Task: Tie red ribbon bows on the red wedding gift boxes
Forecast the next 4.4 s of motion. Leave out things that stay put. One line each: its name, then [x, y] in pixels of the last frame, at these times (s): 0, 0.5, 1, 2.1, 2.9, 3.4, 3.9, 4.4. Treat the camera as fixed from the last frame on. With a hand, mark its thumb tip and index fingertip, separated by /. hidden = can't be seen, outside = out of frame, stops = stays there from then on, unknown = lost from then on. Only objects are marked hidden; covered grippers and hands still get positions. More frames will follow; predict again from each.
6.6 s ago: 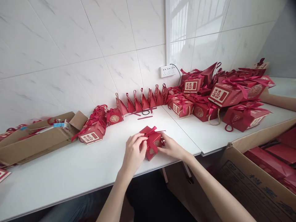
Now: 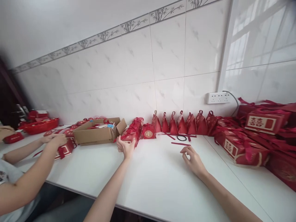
red gift box with double-happiness label: [128, 140] [127, 140] [140, 135] [177, 157] [183, 163] [181, 166] stops
red satin ribbon: [132, 130] [137, 128] [140, 127] [179, 145] [183, 151] [183, 148] [182, 152] [183, 153]
left hand: [133, 139]/[120, 135] [133, 139]/[115, 136] [143, 135]/[127, 132] [164, 142]/[166, 140] [173, 150]/[172, 156] [162, 142]/[160, 144] [144, 135]/[143, 136] [150, 136]/[149, 136]
right hand: [184, 153]/[181, 154] [185, 154]/[182, 156] [182, 153]/[180, 156] [189, 147]/[187, 143] [196, 164]/[210, 174] [209, 144]/[220, 152] [236, 144]/[241, 154] [228, 136]/[227, 151]

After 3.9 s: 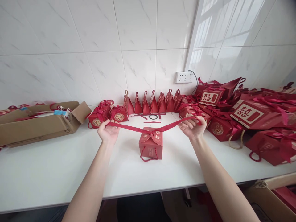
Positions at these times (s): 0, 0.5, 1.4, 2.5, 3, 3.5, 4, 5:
red satin ribbon: [152, 131] [153, 132] [152, 136] stops
left hand: [110, 121]/[109, 122] [118, 121]/[117, 120] [145, 132]/[138, 137] [144, 135]/[137, 139] [144, 136]/[137, 140] [144, 138]/[137, 141] [144, 138]/[138, 144] unknown
right hand: [194, 116]/[197, 124] [190, 110]/[188, 123] [162, 138]/[168, 139] [161, 135]/[167, 140] [165, 138]/[171, 144] [165, 138]/[171, 144] [164, 139]/[169, 145] [165, 137]/[169, 142]

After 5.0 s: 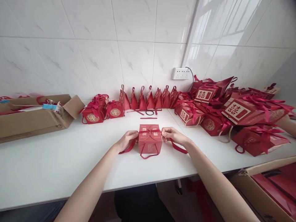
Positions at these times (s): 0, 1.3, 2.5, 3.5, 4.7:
right hand: [163, 133]/[166, 137] [149, 127]/[147, 127] [148, 129]/[149, 129] [151, 124]/[151, 125] [154, 125]/[153, 129]

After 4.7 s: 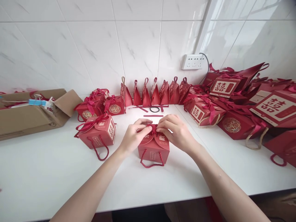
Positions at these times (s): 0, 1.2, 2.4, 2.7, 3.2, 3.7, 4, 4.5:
red gift box with double-happiness label: [154, 147] [155, 146] [157, 143] [157, 147] [152, 191] [155, 205] [156, 197] [157, 207]
red satin ribbon: [154, 130] [153, 132] [159, 133] [160, 137] [147, 190] [152, 189] [154, 180] [160, 187]
left hand: [151, 125]/[152, 135] [146, 131]/[145, 134] [146, 132]/[140, 139] [147, 132]/[140, 139] [138, 121]/[140, 121] [130, 187]/[128, 168] [135, 188]/[130, 166] [157, 185]/[172, 182]
right hand: [160, 125]/[158, 130] [160, 136]/[161, 138] [177, 136]/[170, 140] [181, 147]/[175, 149] outside outside/[165, 197] [177, 174]/[175, 172] [188, 209]/[185, 213]

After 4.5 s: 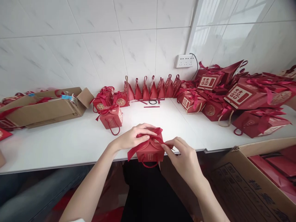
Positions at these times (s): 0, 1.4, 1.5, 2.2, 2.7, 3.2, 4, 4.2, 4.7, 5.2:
red gift box with double-happiness label: [150, 146] [151, 145] [151, 145] [152, 145] [153, 141] [155, 144] stops
left hand: [150, 136]/[159, 136] [139, 133]/[135, 143] [138, 134]/[134, 144] [134, 132]/[135, 137] [144, 134]/[148, 134] [152, 136]/[155, 136] [153, 137]/[158, 137] [153, 137]/[158, 137] [154, 137]/[158, 137] [142, 134]/[134, 145]
right hand: [165, 144]/[164, 147] [162, 130]/[167, 140] [163, 130]/[169, 141] [176, 131]/[175, 133] [148, 152]/[142, 147] [151, 163]/[147, 160] [172, 155]/[167, 155] [170, 157]/[165, 158] [166, 159]/[165, 161] [162, 119]/[167, 130]

